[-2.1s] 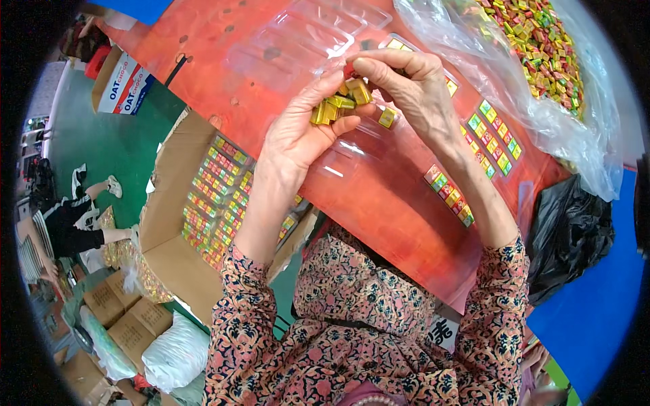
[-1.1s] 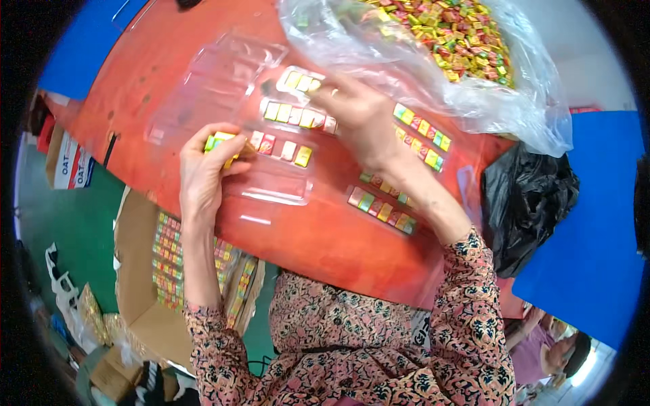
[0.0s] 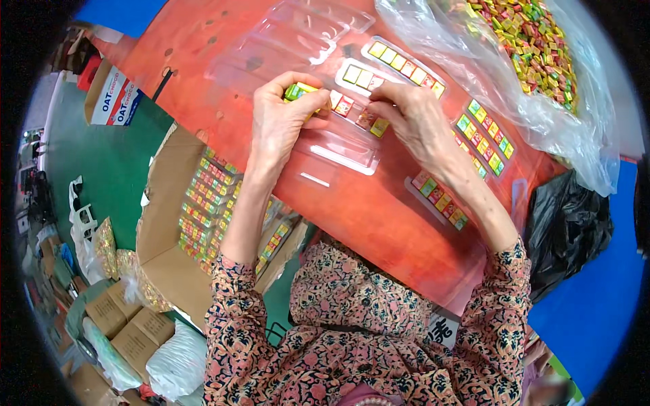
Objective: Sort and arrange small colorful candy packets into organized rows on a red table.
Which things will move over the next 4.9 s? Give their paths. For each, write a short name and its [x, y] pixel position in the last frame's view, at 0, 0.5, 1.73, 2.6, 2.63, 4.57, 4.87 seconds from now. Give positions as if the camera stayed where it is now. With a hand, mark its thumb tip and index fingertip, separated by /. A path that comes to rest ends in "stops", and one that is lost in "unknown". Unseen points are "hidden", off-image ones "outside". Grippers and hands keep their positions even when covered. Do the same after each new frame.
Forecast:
handful of wrapped candies: [304, 95] [306, 96] [305, 96] [307, 96] [306, 95] [275, 95] [274, 95]
green candy packet: hidden hidden [397, 123] [391, 142] [390, 142] hidden hidden
left hand: [328, 92]/[323, 86] [328, 92]/[324, 89] [326, 88]/[322, 86] [328, 89]/[325, 87] [326, 88]/[323, 86] [291, 84]/[290, 81] [291, 84]/[290, 81]
right hand: [374, 106]/[376, 99] [373, 111]/[376, 107] [398, 129]/[394, 116] [396, 148]/[389, 124] [395, 148]/[388, 124] [411, 148]/[396, 135] [407, 145]/[390, 129]

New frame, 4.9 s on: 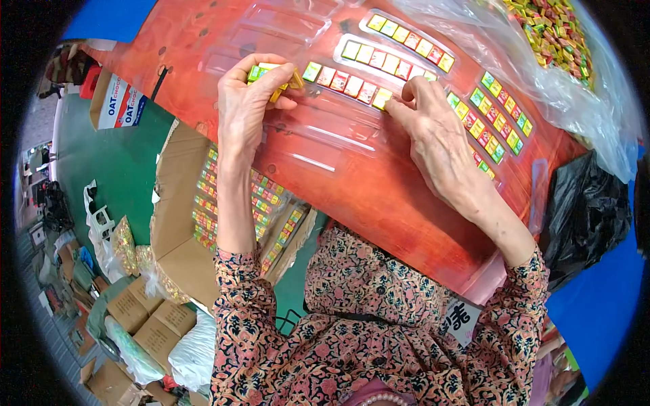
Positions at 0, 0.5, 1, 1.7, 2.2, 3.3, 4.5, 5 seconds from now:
handful of wrapped candies: [271, 78] [273, 78] [292, 92] [324, 112] [292, 110] [257, 123] [281, 152] [280, 152]
green candy packet: hidden hidden hidden [320, 105] [399, 94] [389, 96] stops
red candy packet: hidden hidden hidden hidden hidden [405, 96] [326, 108] [319, 109]
left hand: [288, 66]/[286, 63] [290, 65]/[288, 63] [279, 69]/[298, 61] [301, 83]/[334, 75] [279, 82]/[307, 80] [236, 103]/[273, 89] [256, 140]/[293, 116] [256, 136]/[286, 117]
right hand: [418, 123]/[399, 106] [411, 115]/[391, 99] [421, 82]/[403, 77] [338, 113]/[344, 97] [413, 90]/[412, 77] [408, 98]/[401, 85] [342, 104]/[324, 93] [306, 139]/[294, 119]

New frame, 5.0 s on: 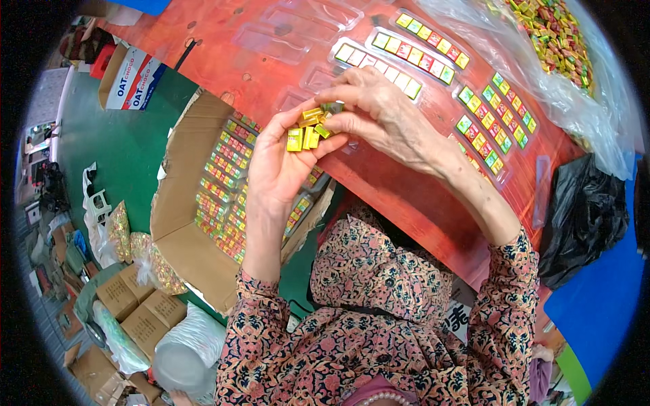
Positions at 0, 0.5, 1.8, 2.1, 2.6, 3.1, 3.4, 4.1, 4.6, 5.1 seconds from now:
handful of wrapped candies: [309, 129] [313, 126] [316, 110] [310, 110] [288, 106] [296, 101] [307, 103] [306, 92] [289, 95] [306, 89]
yellow candy packet: hidden [355, 115] hidden [359, 98] stops
left hand: [288, 112]/[318, 98] [299, 104]/[329, 96] [295, 83]/[321, 81] [293, 80]/[321, 80] [279, 82]/[298, 76] [292, 73]/[309, 74] [304, 77]/[313, 81] [299, 67]/[312, 71] [273, 74]/[289, 73] [292, 67]/[308, 68]
right hand: [339, 117]/[329, 97] [361, 122]/[359, 104] [335, 99]/[332, 82] [346, 73]/[343, 68] [343, 80]/[340, 72] [374, 87]/[373, 79] [366, 114]/[365, 110] [497, 1]/outside outside [382, 96]/[388, 95]

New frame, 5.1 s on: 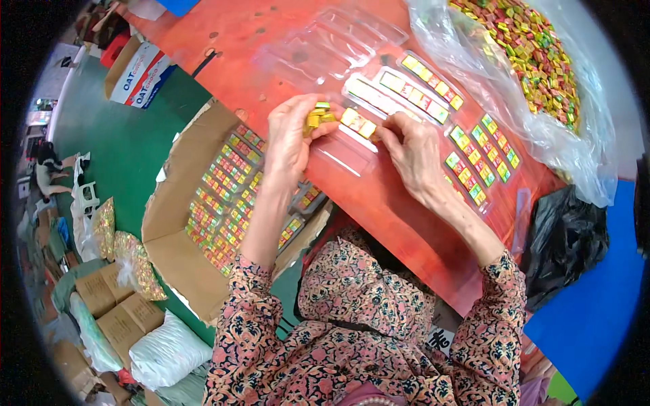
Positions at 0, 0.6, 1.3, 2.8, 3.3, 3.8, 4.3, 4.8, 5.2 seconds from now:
handful of wrapped candies: [319, 118] [323, 116] [348, 137] hidden [335, 122] [332, 135] [354, 140] [347, 140] [341, 136]
green candy packet: hidden hidden [360, 118] [340, 112] [338, 111] [335, 111] stops
left hand: [310, 96]/[323, 99] [315, 96]/[329, 97] [341, 116]/[360, 108] [327, 113]/[324, 108] [357, 120]/[353, 122] [327, 102]/[355, 113] [363, 127]/[366, 123] [359, 122]/[361, 121] [347, 118]/[349, 117]
right hand: [386, 131]/[390, 131] [399, 131]/[398, 128] [370, 134]/[375, 112] [348, 98]/[347, 88] [394, 136]/[394, 134] [400, 127]/[397, 122] [495, 51]/[499, 44] [513, 61]/[510, 47] [515, 59]/[514, 47]

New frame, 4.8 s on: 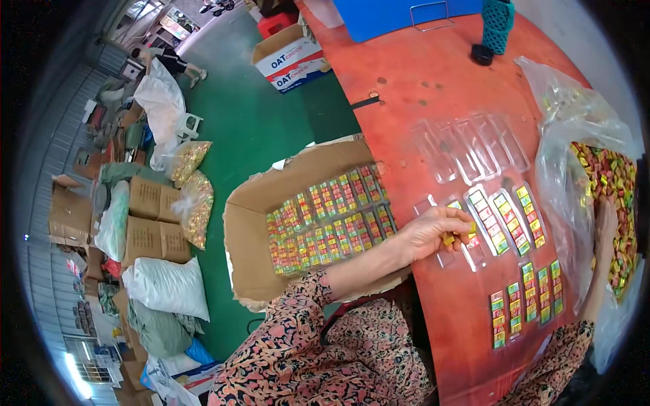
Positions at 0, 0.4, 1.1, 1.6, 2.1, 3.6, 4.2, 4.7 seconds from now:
handful of wrapped candies: [456, 233] [453, 228] [444, 231] [450, 214] [452, 215] [434, 187] stops
green candy packet: hidden hidden hidden [488, 269] [480, 254] [483, 245] stops
left hand: [471, 224]/[472, 224] [464, 216]/[466, 216] [460, 219]/[462, 217] [465, 221]/[464, 218] [466, 220]/[465, 217] [445, 190]/[446, 190] [445, 190]/[445, 190] [442, 188]/[442, 186]
right hand: [605, 213]/[608, 199] [606, 214]/[609, 202] [618, 231]/[618, 225] [491, 269]/[491, 270] [486, 251]/[490, 254] [485, 250]/[489, 254] [486, 256]/[492, 257] [480, 260]/[487, 258]

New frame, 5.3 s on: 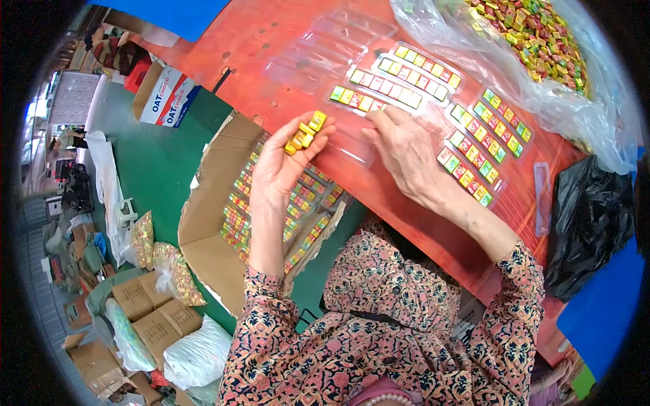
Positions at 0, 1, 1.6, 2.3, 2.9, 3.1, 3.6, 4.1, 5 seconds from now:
handful of wrapped candies: [305, 133] [318, 135] [327, 112] [448, 45] [505, 25] [509, 27] [500, 34] [438, 49] [307, 159]
yellow candy packet: hidden [350, 152] [363, 140] stops
left hand: [293, 115]/[315, 112] [329, 132]/[322, 121] [334, 74]/[345, 82] [526, 8]/[530, 18] [492, 0]/[507, 4] [490, 1]/[507, 6] [479, 10]/[500, 13] [410, 36]/[437, 42] [279, 150]/[297, 142]
right hand: [373, 131]/[375, 123] [363, 145]/[365, 142] [485, 54]/[490, 36] [530, 39]/[541, 19] [527, 24]/[529, 6] [544, 28]/[542, 18] [519, 58]/[518, 42] [470, 81]/[464, 60] [419, 158]/[416, 147]

